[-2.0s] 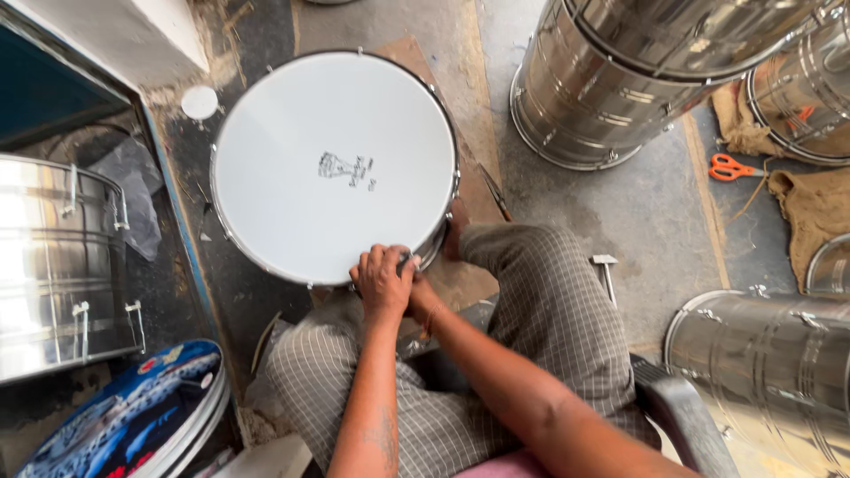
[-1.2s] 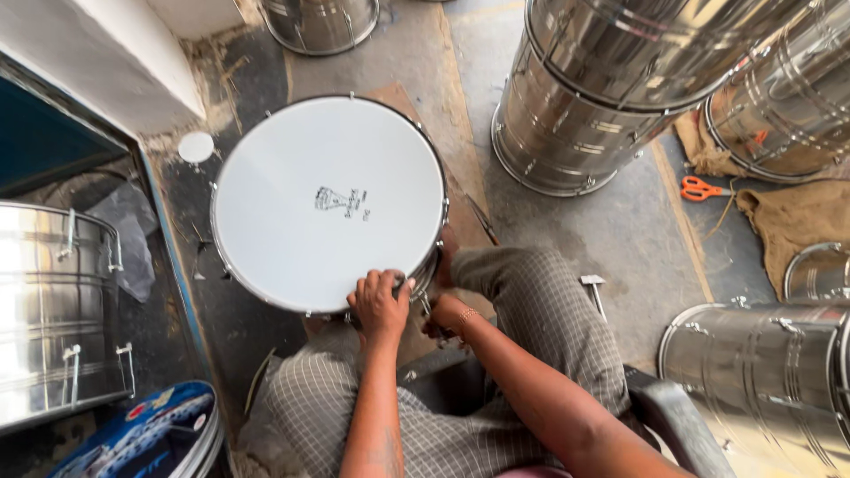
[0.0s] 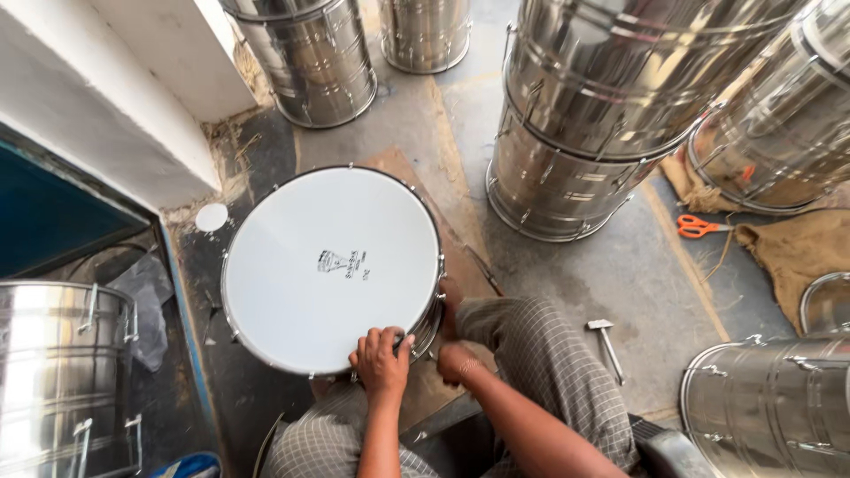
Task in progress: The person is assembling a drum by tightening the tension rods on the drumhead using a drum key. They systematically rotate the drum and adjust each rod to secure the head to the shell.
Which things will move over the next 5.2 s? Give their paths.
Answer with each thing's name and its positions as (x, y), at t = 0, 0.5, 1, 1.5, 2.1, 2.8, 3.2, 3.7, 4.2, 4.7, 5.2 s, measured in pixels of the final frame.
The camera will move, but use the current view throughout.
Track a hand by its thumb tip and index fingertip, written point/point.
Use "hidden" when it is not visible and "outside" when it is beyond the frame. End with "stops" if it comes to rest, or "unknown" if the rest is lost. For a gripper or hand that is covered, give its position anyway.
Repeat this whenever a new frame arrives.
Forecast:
steel drum with white printed head: (332, 271) (338, 263) (337, 263) (337, 261) (336, 255) (337, 255) (334, 248) (339, 255) (347, 261) (342, 259) (339, 261)
small metal wrench: (433, 357) (430, 370) (433, 360) (436, 350) hidden hidden (435, 328) (438, 333) stops
dark metal drum key: (400, 340) (408, 340) (409, 340) (405, 335) (410, 333) (409, 329) (410, 324) (412, 330) stops
left hand: (411, 339)/(399, 335) (419, 337)/(407, 332) (419, 340)/(409, 333) (417, 333)/(407, 327) (419, 333)/(410, 325) stops
right hand: (438, 370)/(442, 371) (425, 382)/(425, 379) (412, 353)/(407, 357) (438, 363)/(439, 355) (412, 356)/(412, 358) (409, 360)/(407, 359) (443, 340)/(448, 339) (417, 364)/(414, 363) (453, 340)/(457, 334) (414, 365)/(410, 365) (450, 335)/(453, 335)

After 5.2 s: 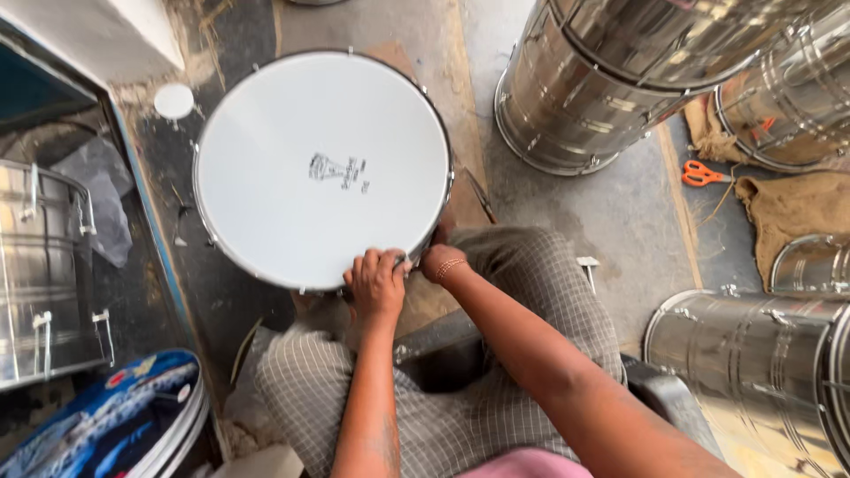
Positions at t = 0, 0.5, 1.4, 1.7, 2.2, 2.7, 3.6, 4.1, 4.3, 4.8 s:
small metal wrench: (417, 267) hidden hidden hidden (432, 268) hidden hidden (418, 267) (416, 264) (410, 298)
dark metal drum key: (398, 262) (399, 262) (399, 261) (400, 262) (397, 259) (401, 263) (399, 258) (401, 263) (400, 257) (336, 259)
left hand: (407, 259)/(399, 250) (406, 262)/(399, 253) (406, 264)/(400, 255) (406, 264)/(401, 255) (407, 262)/(400, 251) (408, 265)/(403, 253) (405, 263)/(401, 251) (405, 265)/(402, 255) (407, 266)/(402, 253) (354, 251)/(346, 247)
right hand: (430, 264)/(433, 264) (387, 289)/(386, 285) (393, 292)/(391, 290) (403, 284)/(401, 287) (435, 288)/(436, 295) (397, 278)/(392, 278) (390, 277)/(390, 272) (433, 281)/(428, 276) (432, 273)/(426, 269) (406, 299)/(403, 301)

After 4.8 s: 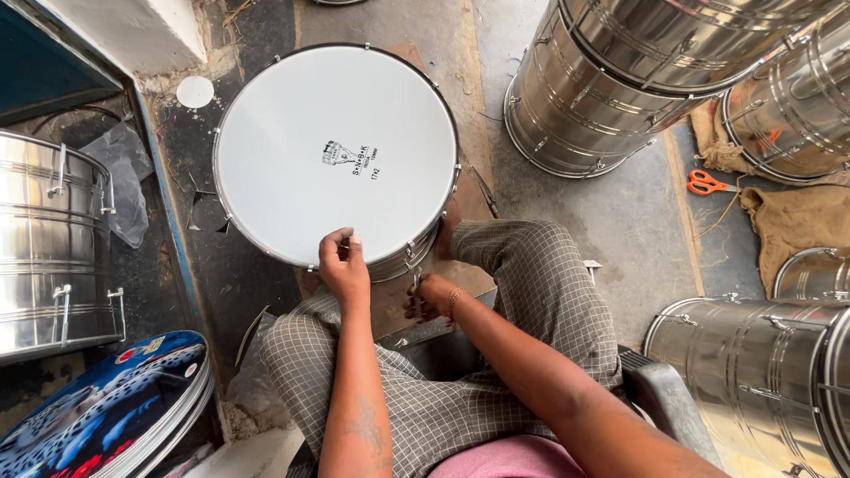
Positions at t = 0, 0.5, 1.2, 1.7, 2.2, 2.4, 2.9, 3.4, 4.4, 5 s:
small metal wrench: (416, 288) (425, 261) (438, 221) (436, 212) (472, 153) (450, 234) (415, 278) hidden hidden hidden
dark metal drum key: (344, 244) (403, 253) hidden hidden hidden hidden hidden (401, 250) (401, 248) (412, 243)
left hand: (361, 236)/(354, 233) (414, 253)/(403, 244) (255, 221)/(228, 224) (274, 245)/(272, 247) (355, 251)/(328, 251) (386, 265)/(349, 219) (412, 259)/(390, 226) (415, 252)/(396, 245) (416, 249)/(396, 243) (423, 252)/(399, 247)
right hand: (412, 289)/(409, 290) (392, 273)/(392, 270) (425, 241)/(433, 239) (419, 211)/(426, 207) (454, 158)/(469, 153) (445, 233)/(445, 226) (413, 285)/(409, 278) (404, 273)/(400, 273) (424, 287)/(419, 287) (448, 270)/(445, 268)

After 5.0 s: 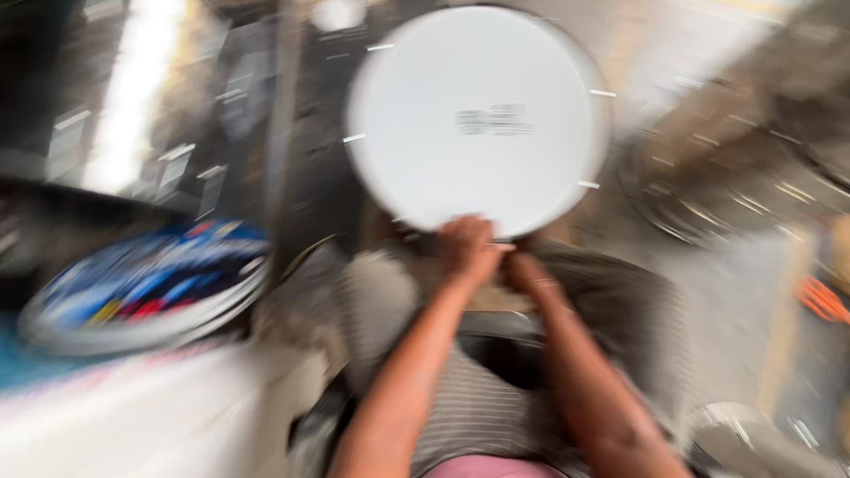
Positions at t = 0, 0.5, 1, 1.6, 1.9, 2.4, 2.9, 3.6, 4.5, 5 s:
steel drum with white printed head: (478, 123) (498, 122) (485, 113) (473, 119) (474, 119) (473, 121) (477, 119) (472, 124) (471, 118) (467, 113)
small metal wrench: hidden hidden hidden hidden (502, 252) hidden hidden hidden hidden (477, 254)
dark metal drum key: (504, 233) (512, 232) (504, 235) (493, 239) (495, 236) (495, 239) (496, 239) (492, 239) (492, 235) (482, 238)
left hand: (513, 246)/(492, 232) (522, 241)/(507, 223) (520, 241)/(499, 223) (508, 242)/(489, 232) (507, 245)/(490, 233) (508, 243)/(492, 232) (509, 243)/(492, 233) (506, 244)/(490, 233) (505, 240)/(490, 230) (499, 245)/(481, 232)
right hand: (512, 273)/(509, 271) (531, 245)/(534, 233) (507, 275)/(502, 277) (456, 262)/(460, 253) (506, 261)/(502, 253) (476, 277)/(474, 275) (508, 253)/(511, 251) (468, 262)/(467, 259) (478, 279)/(474, 277) (478, 260)/(476, 266)

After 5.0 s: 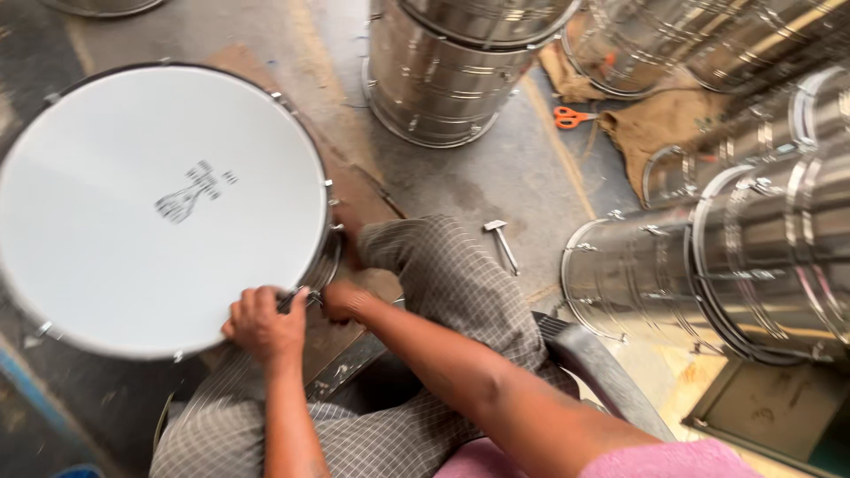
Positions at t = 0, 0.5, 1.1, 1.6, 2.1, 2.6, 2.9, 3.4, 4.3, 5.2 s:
steel drum with white printed head: (162, 211) (157, 214) (172, 209) (167, 217) (169, 214) (170, 219) (168, 212) (172, 212) (169, 237) (221, 215)
small metal wrench: (316, 299) (328, 282) (323, 287) (319, 291) (320, 291) (321, 291) (328, 289) hidden hidden hidden
dark metal drum key: (286, 301) (279, 299) (289, 297) (284, 298) (285, 300) (285, 303) (284, 299) (286, 298) (275, 316) hidden
left hand: (307, 293)/(280, 297) (298, 293)/(271, 296) (307, 289)/(283, 294) (300, 293)/(277, 298) (303, 291)/(281, 296) (303, 294)/(279, 300) (303, 294)/(281, 299) (305, 293)/(282, 298) (294, 308)/(270, 310) (331, 350)/(306, 328)
right hand: (321, 302)/(324, 308) (339, 295)/(342, 300) (305, 305)/(306, 306) (333, 285)/(337, 284) (302, 317)/(303, 317) (334, 290)/(329, 287) (343, 298)/(346, 298) (298, 314)/(297, 314) (326, 298)/(329, 295) (312, 327)/(308, 320)

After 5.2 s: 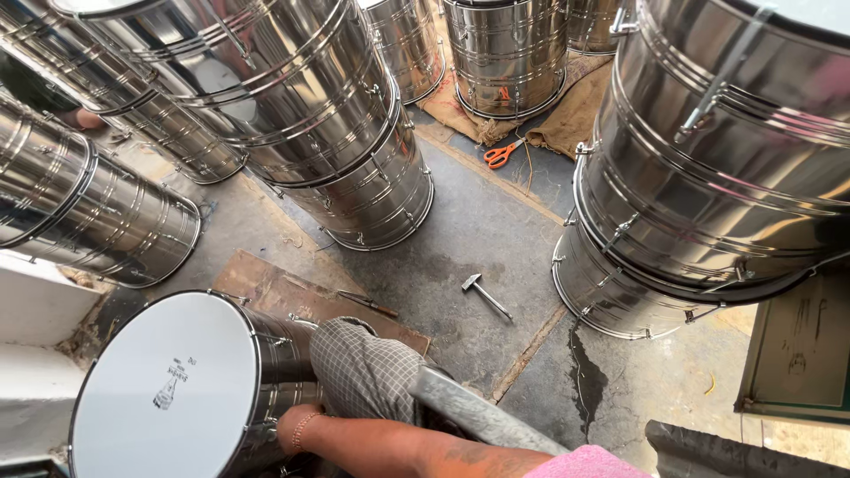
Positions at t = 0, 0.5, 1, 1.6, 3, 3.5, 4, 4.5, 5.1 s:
steel drum with white printed head: (170, 392) (169, 390) (168, 389) (210, 357) (120, 401) stops
small metal wrench: hidden hidden hidden hidden hidden (315, 412) (312, 399) (309, 388) (322, 372)
dark metal drum key: hidden hidden hidden (242, 473) (228, 429) stops
right hand: (289, 444)/(291, 438) (288, 445)/(287, 441) (286, 451)/(284, 441) (317, 414)/(321, 395) (313, 415)/(307, 401) (316, 426)/(325, 428) (285, 414)/(282, 420) (319, 388)/(322, 387) (325, 380)/(336, 373)

